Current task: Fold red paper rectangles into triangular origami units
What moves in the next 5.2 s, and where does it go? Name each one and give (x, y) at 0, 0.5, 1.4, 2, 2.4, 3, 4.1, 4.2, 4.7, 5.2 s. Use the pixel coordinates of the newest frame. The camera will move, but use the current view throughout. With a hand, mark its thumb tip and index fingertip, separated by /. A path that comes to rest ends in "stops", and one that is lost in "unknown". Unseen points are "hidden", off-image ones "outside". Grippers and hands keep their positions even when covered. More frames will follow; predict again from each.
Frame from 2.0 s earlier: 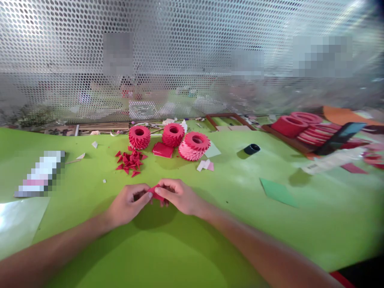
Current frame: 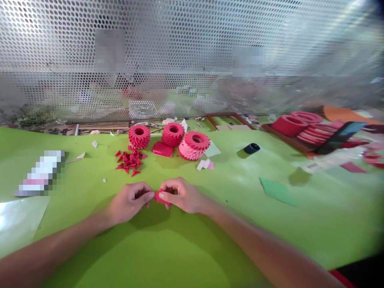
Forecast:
red paper piece: (160, 198) (160, 200) (158, 202) (160, 201) (153, 192) (154, 195) (154, 190) stops
left hand: (155, 193)/(152, 202) (156, 195)/(153, 205) (155, 196)/(154, 204) (153, 198)/(154, 194) (149, 193)/(147, 195) (152, 192)/(149, 204) (150, 190)/(152, 196) stops
right hand: (158, 196)/(162, 203) (158, 197)/(162, 203) (156, 196)/(160, 206) (155, 193)/(159, 202) (156, 193)/(161, 201) (157, 193)/(163, 207) (159, 183)/(161, 199) (160, 184)/(161, 198) (157, 188)/(159, 199) (156, 192)/(158, 199)

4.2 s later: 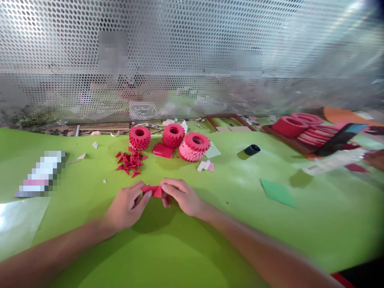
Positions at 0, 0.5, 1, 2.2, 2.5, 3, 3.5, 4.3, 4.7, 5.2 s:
red paper piece: (154, 191) (153, 192) (154, 192) (159, 200) (155, 198) (153, 193) (153, 192) (153, 197) (154, 194) (158, 192)
left hand: (150, 191)/(152, 198) (149, 191)/(152, 198) (149, 191)/(152, 199) (149, 199)/(159, 195) (155, 197)/(152, 206) (152, 190)/(150, 200) (151, 190)/(149, 200) (153, 192)/(150, 202) (152, 193)/(147, 204) (147, 196)/(152, 190)
right hand: (160, 185)/(161, 200) (157, 189)/(159, 201) (156, 193)/(159, 201) (158, 189)/(162, 201) (157, 188)/(159, 201) (152, 197)/(157, 203) (152, 196)/(158, 202) (152, 197)/(157, 206) (154, 194)/(159, 203) (157, 188)/(159, 197)

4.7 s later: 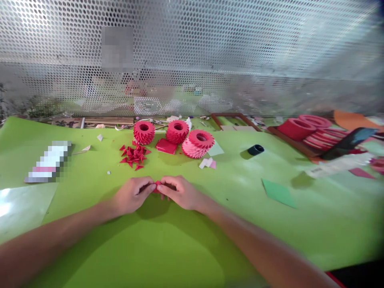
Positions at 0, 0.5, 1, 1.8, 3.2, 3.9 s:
left hand: (155, 186)/(150, 196) (150, 188)/(155, 183) (157, 191)/(155, 190) (156, 187)/(154, 181) (157, 187)/(154, 195) (155, 180)/(153, 190)
right hand: (157, 187)/(161, 195) (160, 181)/(162, 190) (158, 184)/(160, 193) (156, 189)/(160, 195) (158, 187)/(160, 195) (158, 190)/(156, 181)

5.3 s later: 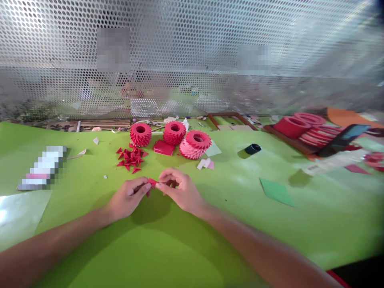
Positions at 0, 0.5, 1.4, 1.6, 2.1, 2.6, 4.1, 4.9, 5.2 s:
left hand: (151, 185)/(150, 195) (151, 186)/(146, 198) (153, 188)/(149, 200) stops
right hand: (156, 184)/(159, 182) (154, 185)/(156, 190) (156, 187)/(160, 194) (155, 190)/(158, 194) (155, 190)/(156, 196) (155, 187)/(160, 196) stops

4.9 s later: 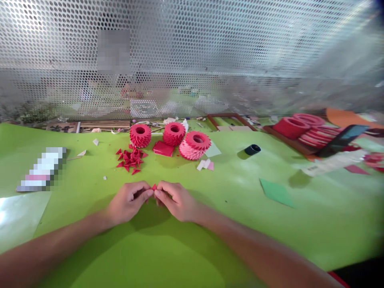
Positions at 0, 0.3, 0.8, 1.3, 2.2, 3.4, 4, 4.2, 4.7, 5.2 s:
red paper sheet: (164, 147) (164, 147) (164, 147) (164, 147) (164, 147) (164, 147) (164, 147) (164, 147) (155, 148) (159, 145)
left hand: (153, 191)/(149, 201) (154, 193)/(149, 203) (154, 194)/(152, 203) (152, 190)/(151, 196) (156, 215)/(147, 225) (139, 202)/(165, 197) (143, 204)/(166, 201) (144, 204)/(167, 200) (146, 204)/(167, 200) (152, 205)/(163, 197)
right hand: (155, 191)/(158, 202) (155, 192)/(159, 200) (155, 191)/(161, 200) (155, 193)/(157, 199) (158, 182)/(153, 174) (158, 152)/(159, 149) (158, 151)/(160, 152) (157, 153)/(160, 152) (161, 150)/(161, 153) (167, 140)/(166, 142)

